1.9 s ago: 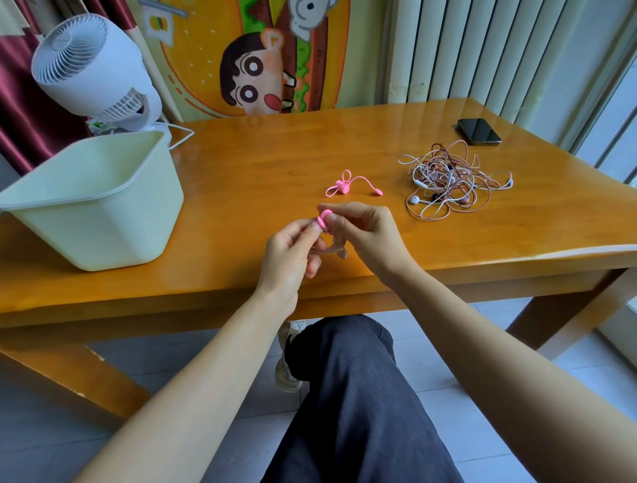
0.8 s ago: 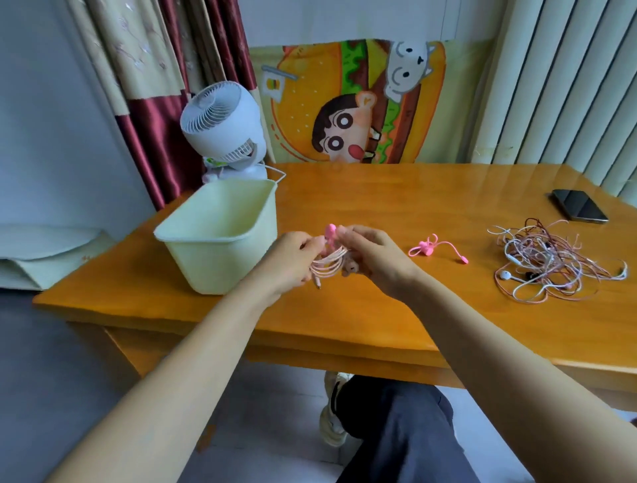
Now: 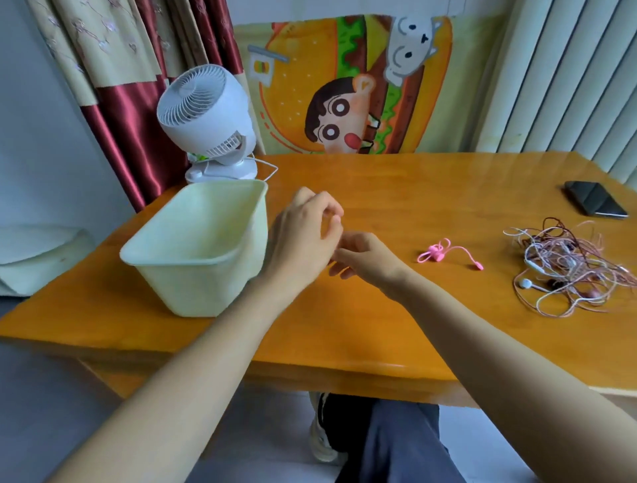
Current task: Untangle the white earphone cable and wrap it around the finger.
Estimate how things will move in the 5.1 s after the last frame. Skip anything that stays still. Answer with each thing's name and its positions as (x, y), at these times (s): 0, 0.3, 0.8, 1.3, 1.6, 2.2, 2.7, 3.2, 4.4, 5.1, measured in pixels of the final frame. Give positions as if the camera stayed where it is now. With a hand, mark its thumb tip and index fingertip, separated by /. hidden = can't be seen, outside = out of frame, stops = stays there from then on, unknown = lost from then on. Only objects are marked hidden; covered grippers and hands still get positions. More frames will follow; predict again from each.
bunch of pink straps: (438, 252) (438, 252) (436, 247) (433, 241) (376, 222) (379, 232) stops
white earphones: (538, 282) (538, 282) (538, 282) (538, 282) (538, 282) (534, 285) (526, 268) (477, 250) (456, 284) (465, 220)
tangled pile of earphones: (565, 266) (565, 266) (565, 266) (565, 266) (565, 266) (572, 263) (566, 262) (530, 266) (473, 282) (499, 278)
left hand: (333, 212)/(337, 212) (421, 263)/(415, 250) (443, 249)/(430, 251) (432, 246)/(419, 242) (399, 249)/(386, 231) (527, 265)/(526, 272) (513, 246)/(525, 245) (455, 229)/(471, 231) (427, 228)/(427, 203) (447, 186)/(468, 191)
right hand: (333, 252)/(326, 256) (457, 272)/(443, 270) (463, 254)/(460, 255) (452, 254)/(447, 239) (456, 268)/(442, 261) (536, 297)/(524, 284) (540, 274)/(537, 291) (535, 238)/(527, 252) (456, 232)/(455, 236) (511, 185)/(503, 190)

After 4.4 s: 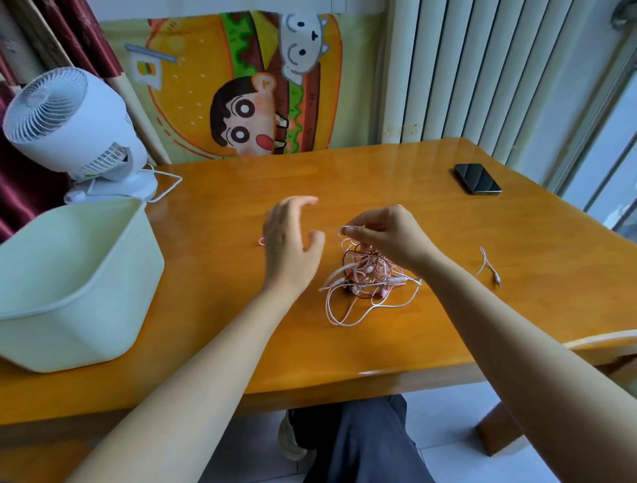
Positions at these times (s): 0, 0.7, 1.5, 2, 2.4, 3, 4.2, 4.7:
white earphones: (348, 281) (343, 217) (335, 218) (319, 228) (311, 240) (257, 276) (259, 287) (259, 289)
tangled pile of earphones: (368, 275) (388, 267) (378, 260) (376, 271) (373, 277) (384, 268) (437, 231) (445, 235)
left hand: (313, 229)/(312, 204) (321, 185)/(341, 188) (318, 200)/(333, 202) (288, 207)/(305, 209) (268, 220)/(287, 221) (209, 276)/(188, 263) (301, 240)/(312, 252) (324, 249)/(334, 255)
right hand: (343, 229)/(344, 233) (381, 178)/(376, 183) (381, 182)/(366, 201) (355, 225)/(348, 239) (348, 229)/(343, 248) (267, 271)/(256, 246) (402, 260)/(410, 241) (371, 248)/(365, 226)

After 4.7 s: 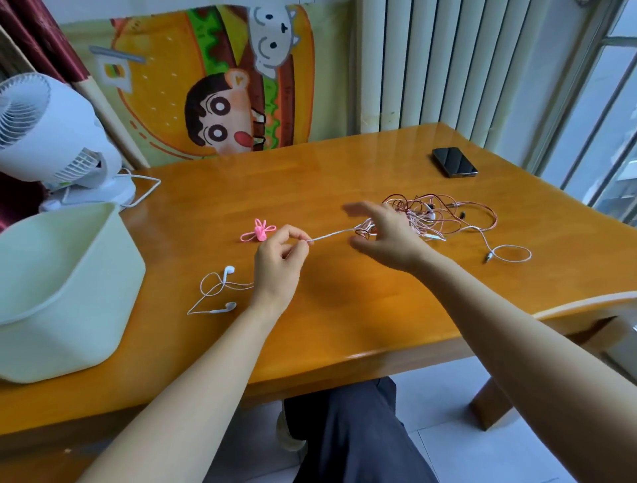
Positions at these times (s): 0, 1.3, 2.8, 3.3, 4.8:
tangled pile of earphones: (420, 218) (397, 238) (372, 252) (377, 257) (364, 265)
left hand: (302, 240)/(311, 245) (334, 233)/(342, 236) (324, 207)/(337, 209) (320, 200)/(332, 201) (309, 203)/(313, 203)
right hand: (350, 236)/(343, 215) (383, 233)/(371, 230) (363, 202)/(363, 204) (375, 185)/(374, 189) (376, 208)/(364, 209)

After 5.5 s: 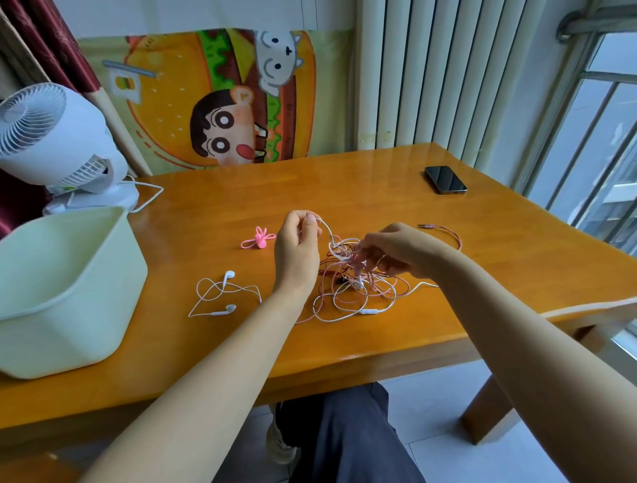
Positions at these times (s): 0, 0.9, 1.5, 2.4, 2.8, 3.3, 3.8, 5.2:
white earphones: (239, 287) (240, 284) (240, 283) (227, 288) (226, 288) (231, 286) (225, 291) (229, 293)
tangled pile of earphones: (359, 275) (360, 279) (363, 290) (362, 291) (364, 279) (374, 279) (361, 267) (414, 236)
left hand: (306, 214)/(318, 220) (280, 202)/(294, 204) (261, 204)/(277, 204) (301, 237)/(315, 240) (265, 247)/(261, 232) (291, 235)/(304, 246) (237, 234)/(250, 238) (257, 266)/(274, 272)
right hand: (358, 245)/(356, 262) (344, 241)/(340, 242) (323, 258)/(321, 258) (340, 262)/(345, 278) (334, 231)/(332, 246) (357, 253)/(358, 257) (341, 229)/(336, 249) (377, 264)/(377, 249)

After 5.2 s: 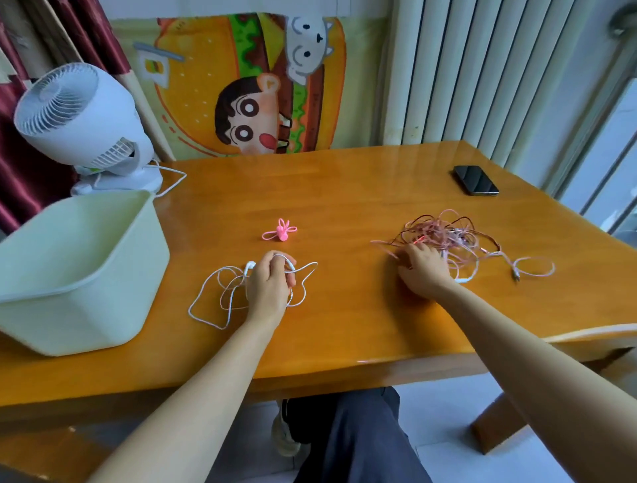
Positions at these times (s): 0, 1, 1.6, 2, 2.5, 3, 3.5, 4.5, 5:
white earphones: (249, 286) (284, 300) (270, 341) (278, 346) (295, 357) (292, 354) (295, 356) (306, 342) (300, 259)
tangled pile of earphones: (443, 239) (469, 238) stops
left hand: (278, 259)/(296, 267) (269, 265)/(281, 269) (343, 329)/(358, 356) (304, 315)/(330, 334) (299, 309)/(320, 308) (333, 330)/(345, 342) (336, 328)/(348, 357) (301, 283)/(326, 294) (273, 220)/(291, 229)
right hand: (401, 265)/(401, 250) (356, 257)/(358, 265) (331, 276)/(329, 283) (368, 300)/(360, 320) (341, 382)/(342, 406) (366, 327)/(360, 355) (363, 329)/(359, 357) (317, 355)/(323, 383) (324, 254)/(332, 274)

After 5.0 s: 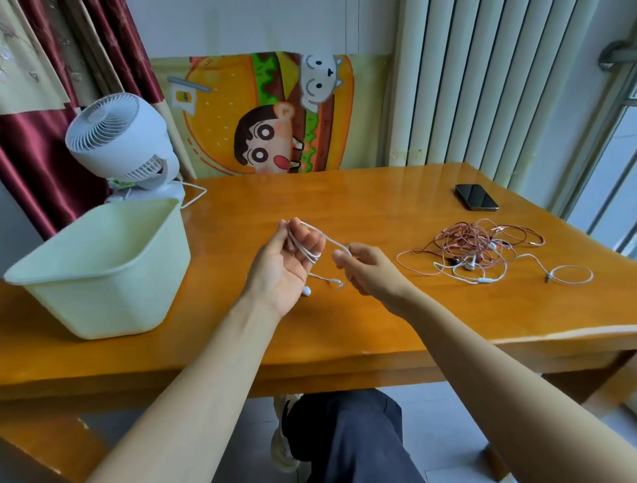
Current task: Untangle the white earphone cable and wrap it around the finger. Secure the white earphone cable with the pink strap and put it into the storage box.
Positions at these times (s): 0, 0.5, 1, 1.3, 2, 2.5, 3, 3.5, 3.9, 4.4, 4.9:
white earphones: (311, 254) (299, 256) (302, 247) (299, 254) (311, 260) (312, 244) (323, 252) (308, 238) (325, 251) (311, 268) (274, 228)
left hand: (288, 219)/(304, 224) (307, 219)/(316, 229) (295, 222)/(306, 226) (298, 223)/(308, 235) (311, 229)/(308, 250) (303, 218)/(311, 225) (311, 231)/(312, 257) (306, 218)/(315, 231) (319, 241)/(323, 265) (308, 239)/(315, 261) (263, 220)/(276, 233)
right hand: (332, 251)/(339, 269) (320, 230)/(324, 247) (314, 238)/(314, 252) (310, 245)/(313, 261) (326, 228)/(342, 242) (311, 247)/(314, 258) (322, 230)/(329, 249) (319, 266)/(317, 277) (326, 247)/(319, 247) (314, 248)/(301, 244) (305, 232)/(300, 228)

